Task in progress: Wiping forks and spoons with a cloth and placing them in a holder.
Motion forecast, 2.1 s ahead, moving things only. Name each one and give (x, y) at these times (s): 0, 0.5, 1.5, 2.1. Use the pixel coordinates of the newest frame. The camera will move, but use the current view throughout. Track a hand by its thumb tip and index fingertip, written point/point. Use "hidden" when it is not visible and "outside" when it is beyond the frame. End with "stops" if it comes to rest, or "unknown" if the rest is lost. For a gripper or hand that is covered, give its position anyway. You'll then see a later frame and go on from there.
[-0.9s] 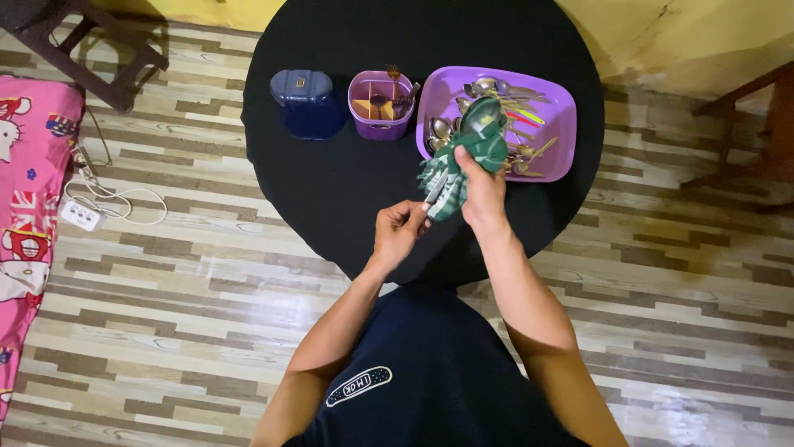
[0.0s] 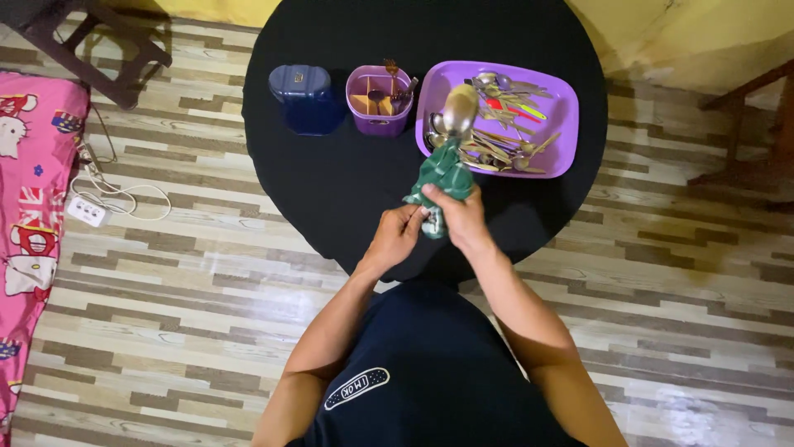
green checkered cloth: (442, 183) (446, 199) (473, 179) (421, 191)
large metal spoon: (449, 144) (461, 153) (454, 187) hidden
left hand: (425, 210)/(424, 219) (423, 215)/(407, 217) (440, 215)/(441, 217) (418, 228)/(414, 229)
right hand: (429, 184)/(435, 169) (433, 202)/(435, 193) (463, 166)/(464, 164) (413, 215)/(437, 193)

